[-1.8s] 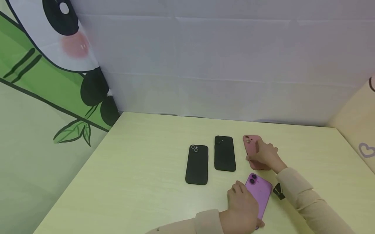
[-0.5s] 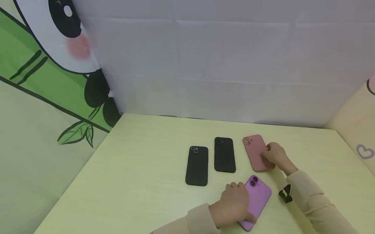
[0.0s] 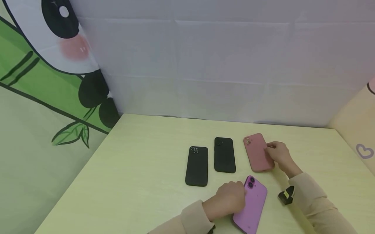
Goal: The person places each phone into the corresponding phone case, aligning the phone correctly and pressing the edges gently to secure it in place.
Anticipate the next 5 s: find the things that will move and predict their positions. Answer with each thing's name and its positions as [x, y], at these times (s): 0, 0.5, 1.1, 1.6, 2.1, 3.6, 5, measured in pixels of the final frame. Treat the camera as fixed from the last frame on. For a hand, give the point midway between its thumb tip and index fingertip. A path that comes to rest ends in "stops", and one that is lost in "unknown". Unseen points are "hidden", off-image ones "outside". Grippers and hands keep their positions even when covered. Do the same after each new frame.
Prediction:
purple phone: [250, 205] [261, 186] [258, 176] [249, 160] [239, 158] [232, 159] [237, 150]
pink phone case: [258, 153] [263, 139] [265, 133] [264, 132] [257, 142] [240, 156] [239, 148]
left hand: [236, 193] [248, 175] [245, 164] [234, 151] [223, 150] [219, 150] [223, 141]
right hand: [260, 146] [263, 134] [266, 128] [266, 128] [259, 136] [240, 149] [239, 142]

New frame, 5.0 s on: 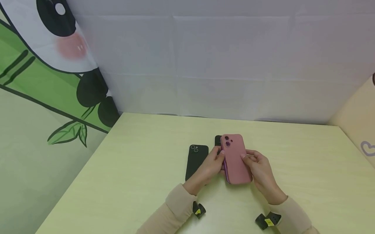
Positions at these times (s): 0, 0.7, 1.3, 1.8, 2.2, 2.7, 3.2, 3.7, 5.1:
purple phone: [234, 161] [236, 160] [234, 159] [233, 156] [232, 155] [231, 153] [232, 152] stops
pink phone case: [236, 159] [236, 160] [234, 158] [233, 155] [232, 155] [231, 153] [232, 151] stops
left hand: [219, 150] [220, 151] [218, 149] [217, 148] [218, 150] [217, 148] [219, 151] [223, 156] [220, 158]
right hand: [237, 152] [237, 153] [234, 156] [233, 161] [233, 161] [233, 167] [233, 167] [236, 164] [233, 171]

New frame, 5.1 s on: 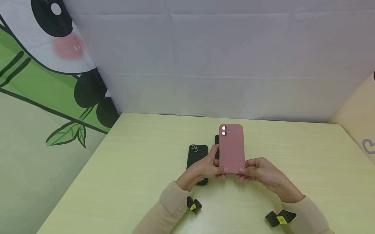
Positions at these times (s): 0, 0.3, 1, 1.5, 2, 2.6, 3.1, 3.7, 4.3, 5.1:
purple phone: [232, 149] [232, 149] [230, 150] [228, 147] [231, 147] [231, 147] [233, 148] [233, 156] [226, 162] [226, 169]
pink phone case: [232, 148] [232, 149] [230, 150] [228, 147] [231, 147] [231, 147] [233, 148] [233, 156] [226, 162] [226, 169]
left hand: [220, 156] [220, 157] [217, 159] [217, 158] [220, 157] [221, 156] [222, 159] [220, 164] [214, 156] [216, 159]
right hand: [233, 169] [233, 171] [231, 170] [231, 169] [233, 167] [233, 168] [235, 158] [235, 163] [229, 171] [236, 158]

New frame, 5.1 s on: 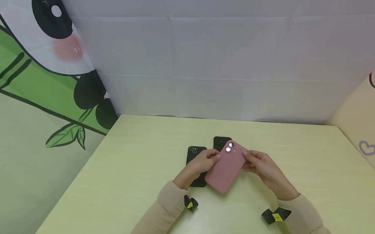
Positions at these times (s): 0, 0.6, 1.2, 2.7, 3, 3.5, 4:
purple phone: [226, 166] [231, 159] [233, 145] [241, 158] [243, 163] [245, 155] [254, 162]
pink phone case: [226, 166] [231, 159] [233, 145] [241, 158] [243, 163] [245, 155] [254, 162]
left hand: [216, 156] [213, 157] [213, 152] [215, 154] [217, 160] [220, 157] [234, 169]
right hand: [236, 155] [241, 152] [244, 146] [249, 142] [248, 143] [257, 140] [261, 143]

